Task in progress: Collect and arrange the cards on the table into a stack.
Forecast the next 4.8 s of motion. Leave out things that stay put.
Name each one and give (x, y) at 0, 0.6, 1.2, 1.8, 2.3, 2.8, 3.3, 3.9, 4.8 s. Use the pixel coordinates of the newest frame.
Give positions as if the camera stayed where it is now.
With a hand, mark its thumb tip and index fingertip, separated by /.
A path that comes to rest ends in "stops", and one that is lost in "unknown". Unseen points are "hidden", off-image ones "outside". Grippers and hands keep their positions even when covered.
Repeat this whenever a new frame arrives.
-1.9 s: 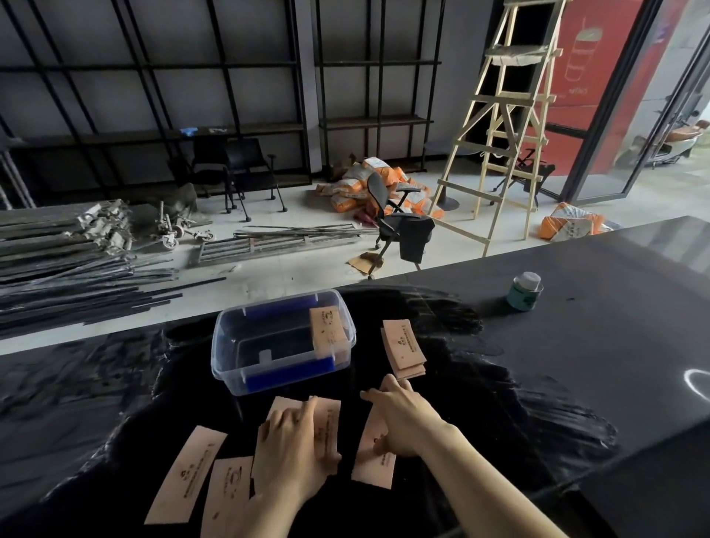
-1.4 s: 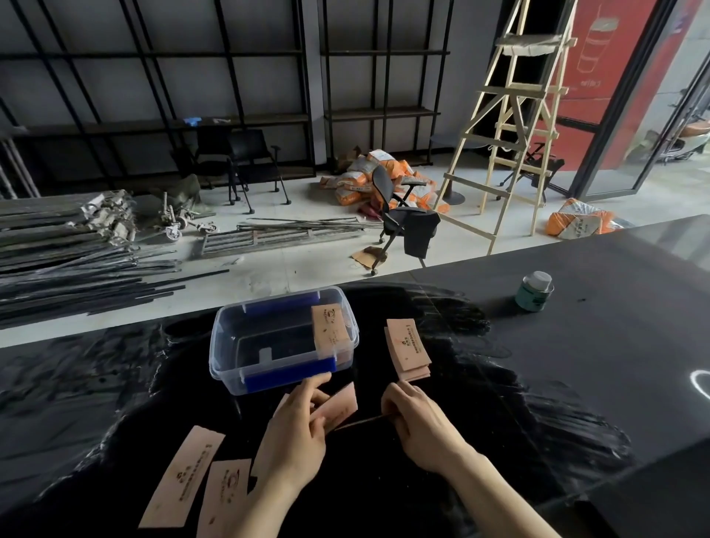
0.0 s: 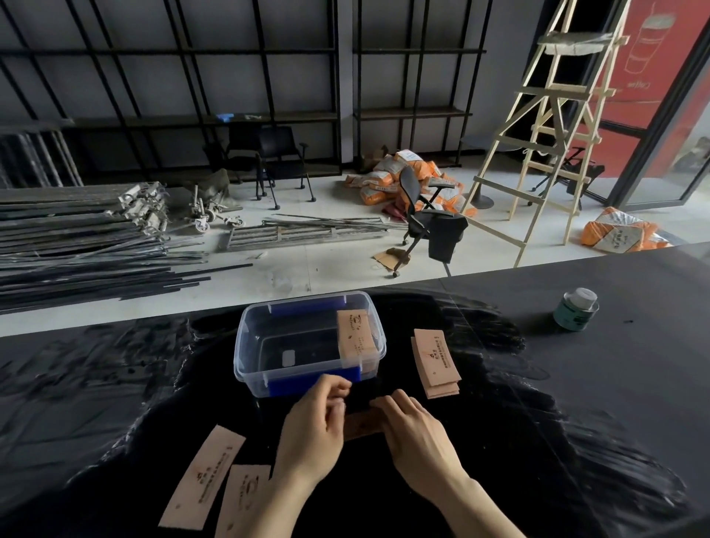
tan printed card: (364, 424) (329, 426) (333, 440) (323, 432) (309, 430) (306, 434) (306, 432) (393, 400) hidden
tan printed card: (243, 500) (249, 532) (311, 423) hidden hidden hidden hidden hidden hidden
tan printed card: (203, 477) (203, 477) (203, 477) (203, 477) (210, 463) (301, 417) hidden hidden hidden
left hand: (343, 401)/(352, 387) (265, 487)/(241, 442) (299, 418)/(315, 394) (306, 443)/(322, 415) (225, 457)/(199, 423) (282, 419)/(302, 393) (295, 455)/(305, 411) (387, 408)/(385, 396) (425, 350)/(407, 348)
right hand: (379, 424)/(367, 398) (356, 428)/(349, 407) (355, 430)/(343, 406) (342, 430)/(329, 397) (331, 424)/(323, 401) (329, 424)/(323, 385) (328, 428)/(315, 397) (393, 404)/(408, 379) (442, 348)/(448, 342)

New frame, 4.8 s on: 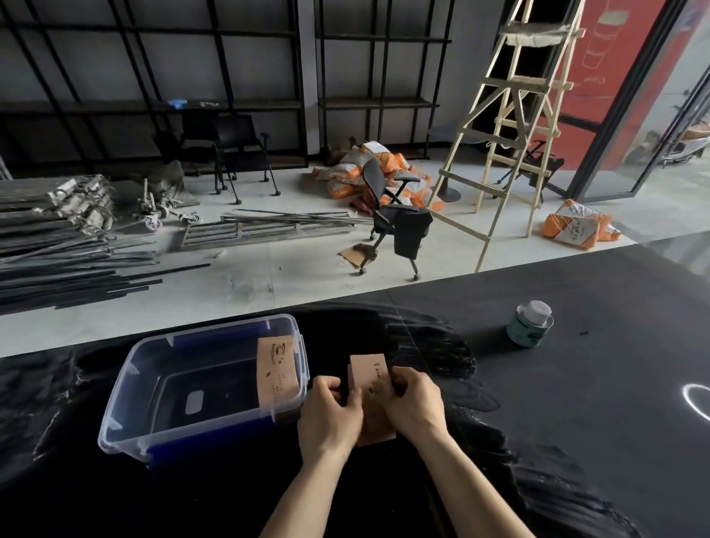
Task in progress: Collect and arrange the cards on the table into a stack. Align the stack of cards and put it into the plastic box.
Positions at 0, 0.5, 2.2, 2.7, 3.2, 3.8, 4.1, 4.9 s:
stack of tan printed cards: (372, 397) (377, 403) hidden hidden hidden outside (189, 537) (178, 535)
left hand: (358, 386)/(340, 381) (381, 395)/(355, 390) unknown
right hand: (379, 381)/(389, 371) (383, 394)/(378, 385) unknown

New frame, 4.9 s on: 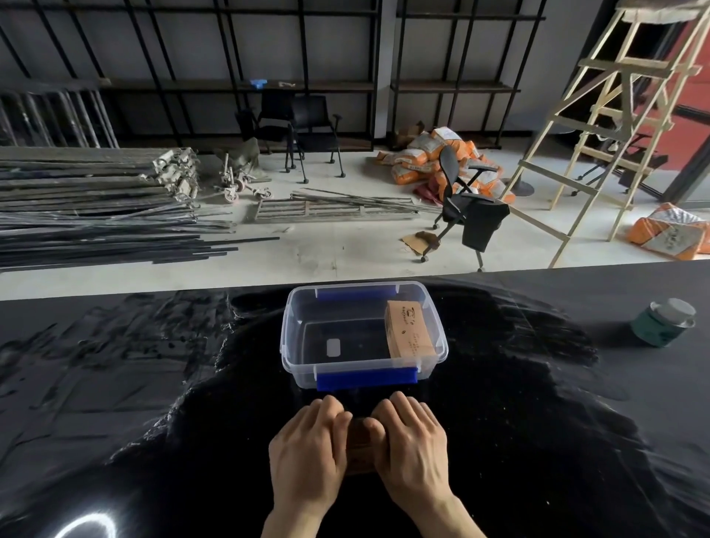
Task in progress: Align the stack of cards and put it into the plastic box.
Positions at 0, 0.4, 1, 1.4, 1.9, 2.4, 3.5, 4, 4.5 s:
stack of tan printed cards: (359, 445) (360, 457) (353, 415) (358, 399) (369, 393) (362, 298) (371, 337) (376, 338) (377, 336)
left hand: (337, 402)/(336, 427) (354, 417)/(345, 430) (362, 445)/(347, 406) (386, 418)/(355, 399) (371, 391)/(361, 373) (370, 290)/(359, 291) (376, 326)/(342, 324) (368, 332)/(361, 325) (378, 328)/(367, 330)
right hand: (370, 408)/(380, 425) (368, 416)/(377, 435) (382, 400)/(397, 376) (374, 403)/(374, 381) (398, 384)/(392, 374) (443, 361)/(462, 326) (438, 366)/(452, 343) stops

